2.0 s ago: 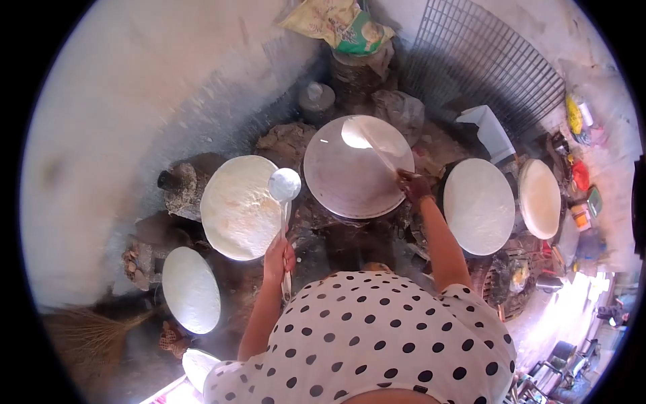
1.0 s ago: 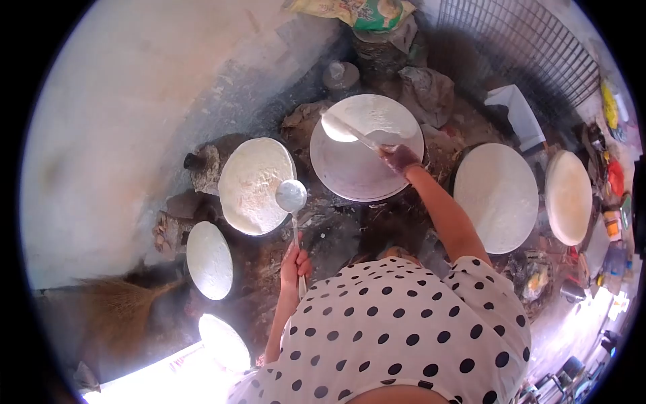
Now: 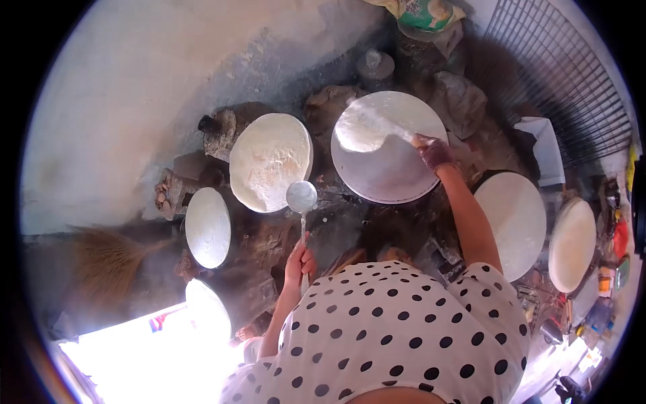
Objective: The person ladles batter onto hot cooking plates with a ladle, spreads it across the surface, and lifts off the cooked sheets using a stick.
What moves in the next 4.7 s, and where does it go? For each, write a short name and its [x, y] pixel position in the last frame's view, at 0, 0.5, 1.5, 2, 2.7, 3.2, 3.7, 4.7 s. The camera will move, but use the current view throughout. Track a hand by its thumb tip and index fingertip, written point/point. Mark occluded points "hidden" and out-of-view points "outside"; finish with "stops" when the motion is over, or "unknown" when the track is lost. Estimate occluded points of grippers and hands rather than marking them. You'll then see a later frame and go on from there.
metal ladle: [303, 224] [308, 244] [294, 270] [268, 285] [291, 268] [318, 254] [315, 254] [352, 186]
long flat spreading stick: [394, 128] [388, 157] [392, 197] [343, 207] [394, 221] [421, 209] [436, 182] [431, 196]
left hand: [300, 246]/[307, 234] [309, 265]/[315, 255] [293, 288]/[299, 279] [268, 302]/[273, 293] [287, 288]/[295, 279] [313, 274]/[321, 263] [312, 274]/[320, 264] [353, 201]/[359, 199]
right hand: [420, 147]/[424, 141] [417, 164]/[412, 154] [400, 209]/[400, 208] [348, 218]/[346, 227] [398, 231]/[396, 242] [432, 219]/[428, 227] [429, 200]/[434, 196] [431, 223]/[435, 210]

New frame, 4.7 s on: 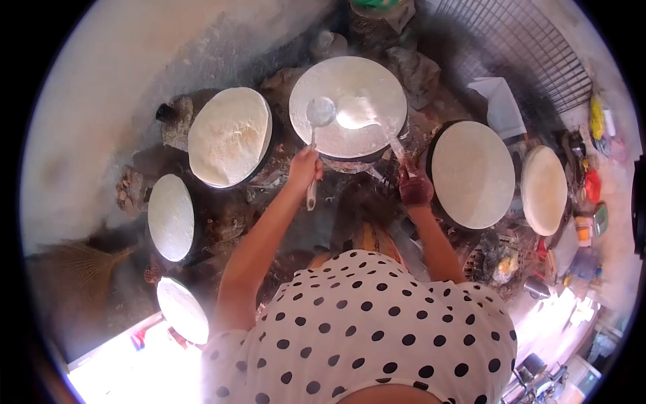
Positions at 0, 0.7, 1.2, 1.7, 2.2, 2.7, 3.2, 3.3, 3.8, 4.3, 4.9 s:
metal ladle: [314, 136] [286, 175] [230, 280] [200, 276] [234, 258] [379, 263] [419, 276] [405, 290] [305, 389] [293, 363] [276, 390]
long flat spreading stick: [395, 144] [372, 158] [289, 152] [188, 185] [404, 13] [569, 252] [473, 298] [442, 308] [278, 325] [285, 355] [280, 380]
round browned cooked sheet: [229, 137] [229, 137] [229, 137] [226, 138] [327, 43] [581, 191] [547, 192] stops
left hand: [317, 151]/[323, 150] [277, 192]/[288, 184] [227, 293]/[232, 285] [207, 293]/[207, 281] [237, 278]/[240, 266] [367, 285]/[377, 274] [408, 302]/[416, 288] [397, 317]/[405, 302] [326, 394]/[318, 387] [298, 364]/[299, 362] [283, 391]/[279, 387]
right hand: [398, 170]/[401, 158] [372, 165]/[375, 159] [307, 177]/[321, 170] [200, 179]/[204, 168] [381, 28]/[390, 41] [568, 226]/[559, 220] [528, 224]/[523, 225] [511, 226]/[507, 226] [321, 323]/[315, 323] [286, 350]/[285, 347] [294, 372]/[284, 373]

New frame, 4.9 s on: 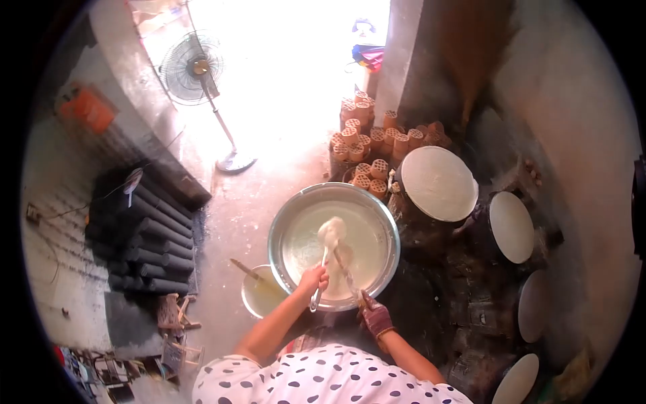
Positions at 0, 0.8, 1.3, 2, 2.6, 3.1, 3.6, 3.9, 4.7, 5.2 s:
metal ladle: [326, 255] [344, 253] [488, 301] [551, 319] [555, 301] [563, 267] [543, 269] [538, 272] [529, 285] [526, 284]
long flat spreading stick: [348, 278] [395, 293] [480, 330] [544, 345] [528, 336] [531, 326] [542, 316] [545, 325] [544, 302] [540, 308]
left hand: [324, 268]/[328, 262] [333, 272]/[342, 266] [479, 307]/[481, 308] [548, 320]/[547, 322] [551, 303]/[553, 300] [556, 275]/[559, 268] [536, 274]/[536, 273] [532, 279]/[531, 278] [524, 293]/[523, 290] [521, 291]/[521, 289]
right hand: [364, 309]/[362, 292] [401, 324]/[408, 309] [462, 362]/[476, 355] [529, 365]/[534, 362] [522, 336]/[519, 338] [525, 329]/[523, 331] [536, 324]/[534, 326] [540, 332]/[539, 332] [538, 321]/[538, 319] [534, 321]/[534, 319]

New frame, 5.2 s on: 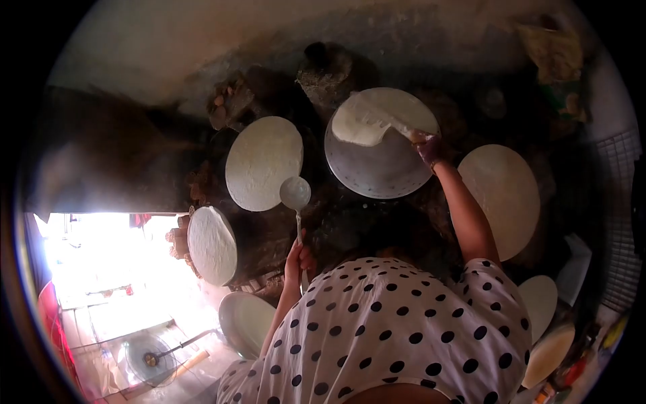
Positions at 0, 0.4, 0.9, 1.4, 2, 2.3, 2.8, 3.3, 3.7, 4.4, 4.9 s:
metal ladle: [299, 220] [299, 226] [301, 250] [297, 263] [274, 288] [269, 288] [286, 278] [306, 256] [312, 249] [322, 249] [348, 185]
long flat spreading stick: [396, 124] [388, 124] [384, 156] [408, 170] [375, 195] [368, 193] [388, 200] [411, 201] [422, 172] [427, 170] [411, 180]
left hand: [299, 244]/[304, 231] [299, 248]/[303, 236] [304, 273]/[307, 260] [298, 284]/[300, 271] [276, 307]/[280, 296] [271, 309]/[276, 298] [286, 300]/[291, 288] [303, 279]/[310, 267] [308, 273]/[315, 261] [314, 273]/[323, 263] [347, 199]/[354, 199]
right hand: [411, 142]/[410, 136] [412, 142]/[414, 133] [412, 153]/[415, 152] [441, 179]/[436, 172] [365, 205]/[367, 210] [367, 213]/[365, 221] [390, 219]/[394, 223] [418, 219]/[414, 225] [422, 191]/[427, 181] [427, 186]/[430, 180] [425, 218]/[431, 207]

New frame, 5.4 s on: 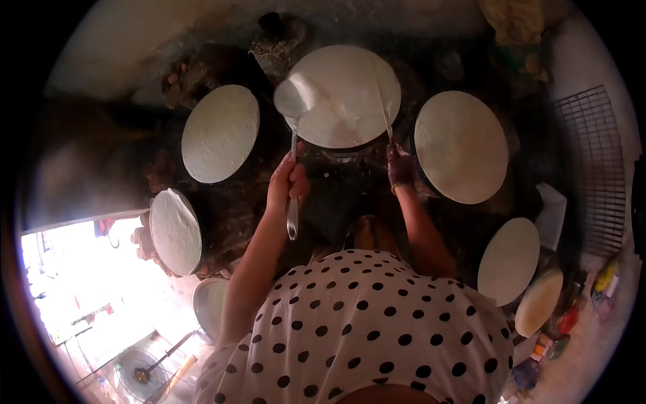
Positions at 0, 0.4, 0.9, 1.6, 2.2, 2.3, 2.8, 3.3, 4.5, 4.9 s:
metal ladle: [295, 132] [262, 215] [205, 303] [204, 322] [196, 346] [201, 340] [278, 304] [418, 323] [248, 336] [243, 314]
long flat spreading stick: [387, 121] [343, 169] [252, 130] [157, 187] [181, 176] [191, 192] [534, 296] [544, 313] [246, 314] [247, 304]
round pale cooked sheet: [176, 231] [176, 231] [176, 231] [175, 236] [180, 229] [183, 240] [469, 282] [548, 322] hidden hidden
left hand: [291, 159]/[302, 150] [256, 238]/[267, 229] [221, 324]/[220, 312] [212, 329]/[211, 322] [210, 356]/[208, 349] [213, 351]/[211, 342] [276, 321]/[281, 311] [403, 339]/[412, 330] [253, 339]/[252, 336] [249, 318]/[252, 315]
right hand: [388, 146]/[390, 142] [362, 200]/[366, 186] [262, 143]/[274, 138] [171, 197]/[177, 188] [190, 193]/[202, 191] [198, 212]/[208, 210] [495, 315]/[494, 307] [540, 339]/[545, 334] [257, 314]/[252, 307] [253, 304]/[250, 300]

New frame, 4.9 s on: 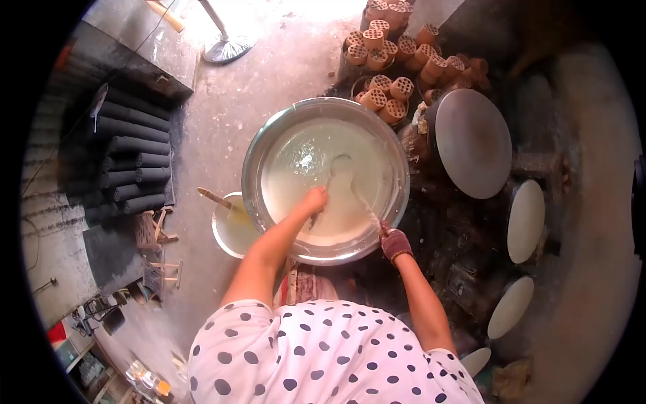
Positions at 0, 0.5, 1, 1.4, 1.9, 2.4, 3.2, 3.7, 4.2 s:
metal ladle: [329, 180] [356, 190] [367, 233] [421, 204] [528, 163] [509, 143] [475, 154] [438, 189] [433, 197]
long flat spreading stick: [371, 215] [389, 203] [429, 201] [464, 209] [535, 207] [515, 188] [509, 169] [506, 159] [499, 150]
left hand: [326, 193]/[327, 194] [361, 213]/[360, 200] [360, 253]/[370, 230] [417, 221]/[417, 207] [522, 179]/[522, 174] [507, 154]/[506, 153] [474, 182]/[468, 167] [438, 218]/[432, 202] [434, 224]/[428, 209]
right hand: [381, 233]/[379, 223] [411, 237]/[404, 217] [451, 217]/[449, 204] [477, 233]/[482, 218] [526, 243]/[536, 235] [511, 212]/[515, 204] [502, 187]/[504, 183] [505, 172]/[501, 172] [503, 163]/[498, 162]

